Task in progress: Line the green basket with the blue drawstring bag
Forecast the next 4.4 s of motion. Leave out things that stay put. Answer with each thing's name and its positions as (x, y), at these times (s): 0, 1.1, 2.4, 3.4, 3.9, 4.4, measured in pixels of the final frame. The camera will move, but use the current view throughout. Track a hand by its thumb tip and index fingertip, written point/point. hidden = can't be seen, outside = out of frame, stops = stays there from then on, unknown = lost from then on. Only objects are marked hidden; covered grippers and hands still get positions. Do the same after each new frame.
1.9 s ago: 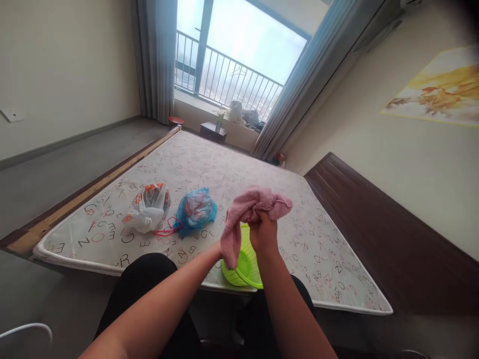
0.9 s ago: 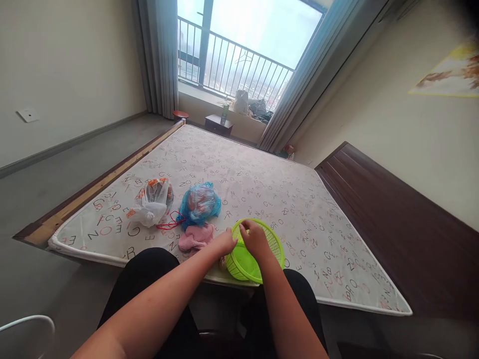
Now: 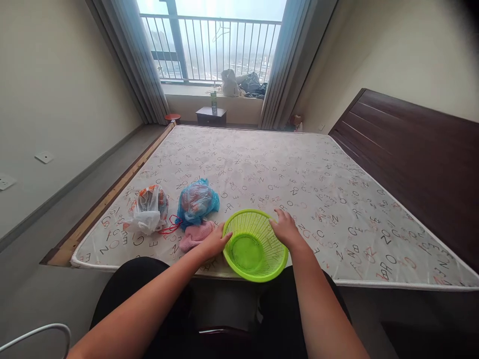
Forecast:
green plastic basket: (255, 245) (254, 246) (267, 239) (265, 234) stops
blue drawstring bag: (198, 202) hidden (210, 202) (225, 211) stops
right hand: (271, 219)/(274, 210) (268, 221)/(271, 207) (245, 216)/(240, 208) (230, 216)/(226, 215) (243, 210)/(241, 209) (246, 208)/(243, 209)

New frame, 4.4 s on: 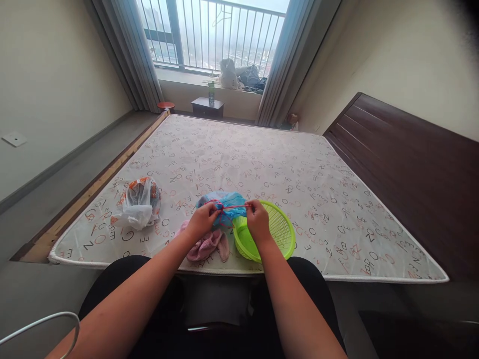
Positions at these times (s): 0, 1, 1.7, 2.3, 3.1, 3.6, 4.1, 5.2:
left hand: (221, 211)/(217, 215) (215, 206)/(212, 210) (213, 205)/(213, 207) (210, 204)/(211, 204) (213, 211)/(221, 203) (209, 210)/(215, 203) (223, 215)/(224, 203) (210, 209)/(212, 201)
right hand: (246, 205)/(243, 206) (258, 198)/(253, 213) (242, 208)/(250, 193) (264, 200)/(263, 201) (243, 205)/(239, 206) (251, 200)/(246, 210) (245, 208)/(234, 206) (244, 206)/(243, 213)

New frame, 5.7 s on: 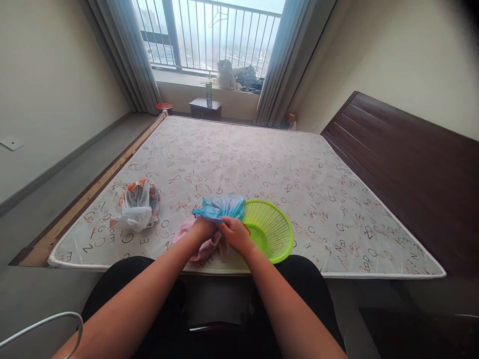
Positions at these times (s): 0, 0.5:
right hand: (217, 222)/(222, 232) (237, 206)/(235, 219)

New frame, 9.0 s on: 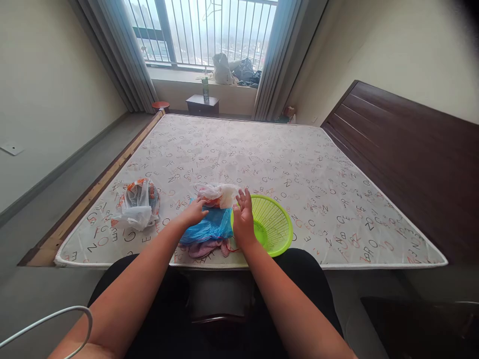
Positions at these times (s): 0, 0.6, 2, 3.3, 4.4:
white plastic bag with orange print: (138, 204) (138, 204) (142, 188) (214, 195) (219, 197)
left hand: (207, 212)/(209, 204) (177, 197)/(171, 190) (134, 187)/(137, 191) (212, 213)/(218, 204) (212, 213)/(217, 211)
right hand: (236, 205)/(245, 189) (235, 203)/(246, 188) (231, 205)/(239, 188) (226, 207)/(222, 206) (229, 211)/(222, 208)

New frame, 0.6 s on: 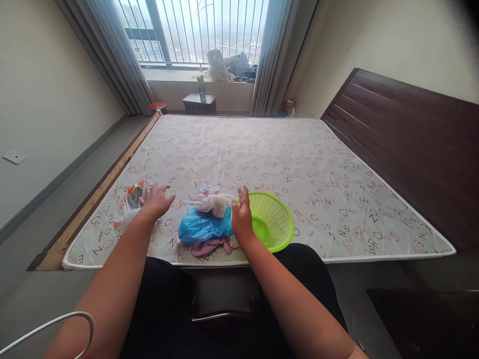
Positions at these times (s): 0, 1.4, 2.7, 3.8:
white plastic bag with orange print: (134, 202) (141, 190) (212, 194) (217, 196)
left hand: (177, 197)/(171, 190) (133, 190)/(137, 193) (212, 212)/(218, 203) (212, 212)/(217, 210)
right hand: (234, 201)/(245, 186) (230, 203)/(237, 186) (225, 206)/(222, 204) (228, 209)/(222, 207)

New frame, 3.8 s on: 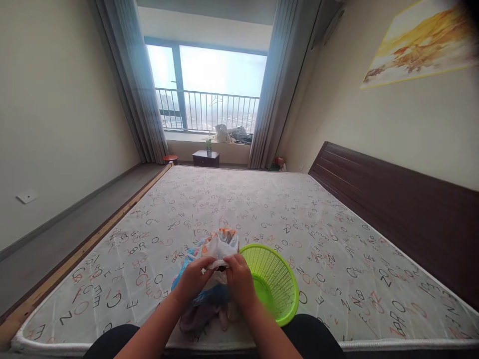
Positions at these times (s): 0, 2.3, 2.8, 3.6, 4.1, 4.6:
white plastic bag with orange print: (219, 249) (199, 261) (210, 238) (204, 276) (191, 254) (180, 252)
black plastic bag bundle: hidden (166, 282) (161, 268) (155, 250) stops
left hand: (212, 267)/(217, 265) (173, 245)/(175, 249) unknown
right hand: (229, 264)/(222, 261) (247, 247)/(245, 248) (243, 246)/(241, 244) (228, 256)/(227, 254) (233, 255)/(234, 242) (227, 265)/(224, 254)

